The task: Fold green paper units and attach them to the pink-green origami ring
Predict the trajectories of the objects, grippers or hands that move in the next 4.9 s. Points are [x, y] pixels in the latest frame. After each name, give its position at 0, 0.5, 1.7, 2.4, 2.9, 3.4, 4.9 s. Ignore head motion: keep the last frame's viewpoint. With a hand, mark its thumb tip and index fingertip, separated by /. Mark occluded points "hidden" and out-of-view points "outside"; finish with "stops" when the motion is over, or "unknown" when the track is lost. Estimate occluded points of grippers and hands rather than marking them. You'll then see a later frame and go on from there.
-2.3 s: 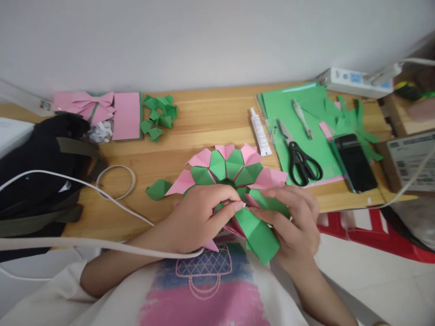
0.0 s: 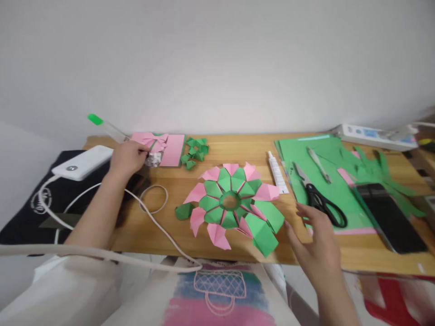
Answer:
pink and green origami ring: [230, 202] [230, 202] [232, 200] [231, 200] [227, 202] [228, 201] [239, 205]
left hand: [154, 149]/[149, 143] [162, 149]/[156, 156] [251, 219]/[261, 215] [253, 183]/[258, 185] [249, 190]/[258, 194] [248, 193]/[260, 194] [215, 214]/[211, 195]
right hand: [286, 218]/[294, 202] [278, 226]/[273, 210] [265, 207]/[277, 192] [255, 207]/[265, 181] [259, 191]/[266, 179] [260, 190]/[272, 174] [264, 226]/[260, 213]

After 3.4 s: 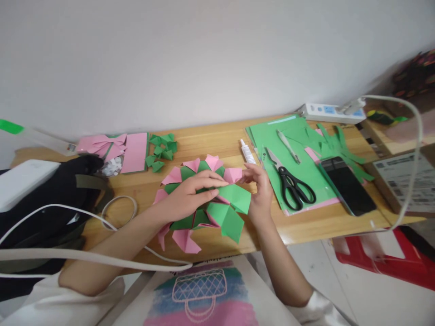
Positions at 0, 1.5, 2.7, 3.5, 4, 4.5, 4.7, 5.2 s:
pink and green origami ring: [201, 202] [209, 209] [201, 193] stops
folded green paper unit: [156, 220] [156, 220] [179, 212] [173, 218] [189, 170] [192, 158] stops
left hand: [219, 190]/[232, 189] [189, 218]/[182, 199] [166, 217]/[167, 209] [163, 218]/[163, 210] [181, 161]/[189, 163] [180, 149]/[194, 142] [182, 151]/[196, 144] [184, 148]/[197, 161]
right hand: [233, 183]/[243, 166] [238, 223]/[236, 208] [204, 254]/[208, 260] [196, 235]/[184, 221] [195, 164]/[178, 136] [200, 146]/[191, 127] [200, 147]/[194, 136] [202, 152]/[188, 143]

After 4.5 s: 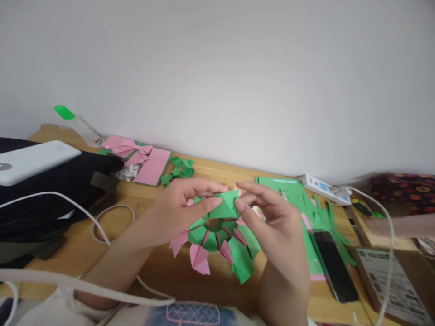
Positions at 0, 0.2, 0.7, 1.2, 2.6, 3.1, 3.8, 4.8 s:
folded green paper unit: [224, 206] [223, 206] [222, 208] [219, 218] [220, 215] [216, 220] [222, 220] [217, 240]
left hand: [221, 198]/[230, 193] [221, 199]/[231, 195] [224, 198]/[228, 211] [226, 201]/[222, 219] [224, 202]/[232, 206] [226, 200]/[235, 208] [220, 211]/[239, 209] [225, 220]/[237, 208]
right hand: [238, 201]/[236, 185] [235, 201]/[234, 191] [236, 205]/[231, 198] [237, 211]/[226, 201] [240, 212]/[231, 206] [239, 216]/[222, 213] [233, 207]/[241, 235] [227, 230]/[244, 252]

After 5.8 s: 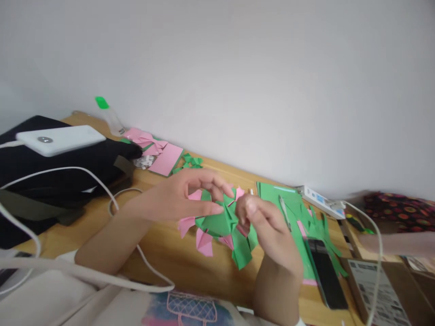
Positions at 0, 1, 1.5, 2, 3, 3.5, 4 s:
folded green paper unit: [219, 220] [161, 233] stops
thin white tape roll: [125, 201] [126, 206] [180, 215] [186, 231] [187, 257] [176, 282] [160, 309]
black-handled scissors: hidden [265, 305] [265, 305] [265, 305] [277, 244] [346, 276] [296, 295]
left hand: [222, 208]/[228, 201] [137, 216]/[133, 221] [186, 229]/[186, 231] [198, 236]/[203, 233] [194, 251]/[196, 226] [192, 271]/[195, 241] [184, 287]/[194, 252]
right hand: [248, 200]/[248, 227] [265, 264]/[269, 294] [194, 233]/[192, 216] [209, 234]/[205, 245] [285, 258]/[289, 266] [335, 282]/[321, 281] outside/[267, 303]

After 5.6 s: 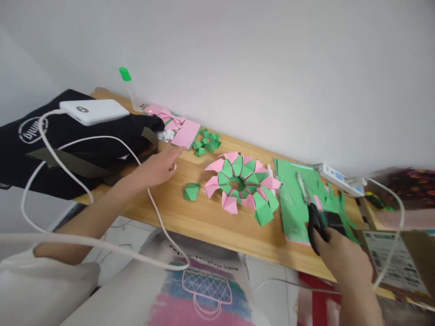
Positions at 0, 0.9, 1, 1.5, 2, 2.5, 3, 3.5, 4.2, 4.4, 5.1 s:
folded green paper unit: [192, 191] [202, 173] [224, 166] [254, 163] [265, 177] [263, 173] [249, 163] [253, 165] [256, 164] [257, 164] [255, 171]
thin white tape roll: [170, 168] [159, 168] stops
small piece of white tape: hidden [193, 152] [213, 141] [263, 123] [281, 136] [278, 144] [284, 156] [276, 153] [281, 150] [283, 133] [278, 128]
left hand: [176, 169]/[187, 151] [198, 182]/[186, 151] [219, 178]/[209, 140] [259, 144]/[259, 127] [274, 156]/[280, 137] [263, 158]/[286, 140] [252, 149]/[275, 134] [256, 147]/[271, 132] [257, 146]/[273, 135] [258, 144]/[275, 135] [264, 148]/[275, 128]
right hand: [310, 225]/[316, 242] [269, 198]/[261, 194] [265, 176]/[247, 178] [269, 154]/[266, 172] [283, 147]/[282, 144] [279, 153]/[281, 154] [284, 163]/[291, 166] [281, 157]/[279, 163] [284, 155]/[284, 157] [277, 157]/[284, 141] [270, 162]/[279, 133]

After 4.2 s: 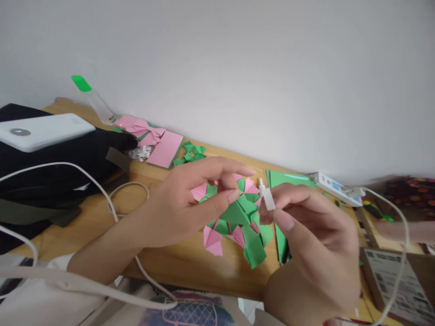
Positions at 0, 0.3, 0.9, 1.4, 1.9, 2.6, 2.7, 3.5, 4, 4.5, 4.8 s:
folded green paper unit: [238, 210] [239, 211] [236, 223] [274, 167] [268, 177] [266, 179] [268, 178] [269, 180] [253, 174] [252, 178] [263, 185]
small piece of white tape: [268, 199] [271, 175] [264, 167] [374, 166] hidden hidden hidden hidden [301, 201] [268, 198] [261, 207]
left hand: [236, 192]/[257, 176] [237, 190]/[260, 178] [246, 196]/[260, 167] [256, 196]/[263, 201] [257, 195]/[251, 199] [249, 197]/[261, 199] [252, 200]/[263, 194] [256, 198]/[255, 214] [245, 191]/[245, 198] [246, 193]/[248, 206] [249, 201]/[253, 216]
right hand: [273, 207]/[273, 212] [263, 208]/[272, 189] [254, 216]/[265, 176] [275, 193]/[358, 162] [253, 208]/[349, 177] [261, 191]/[308, 159] [265, 188]/[304, 160] [268, 191]/[313, 162] [312, 205]/[308, 216] [270, 209]/[276, 212] [266, 218]/[267, 223]

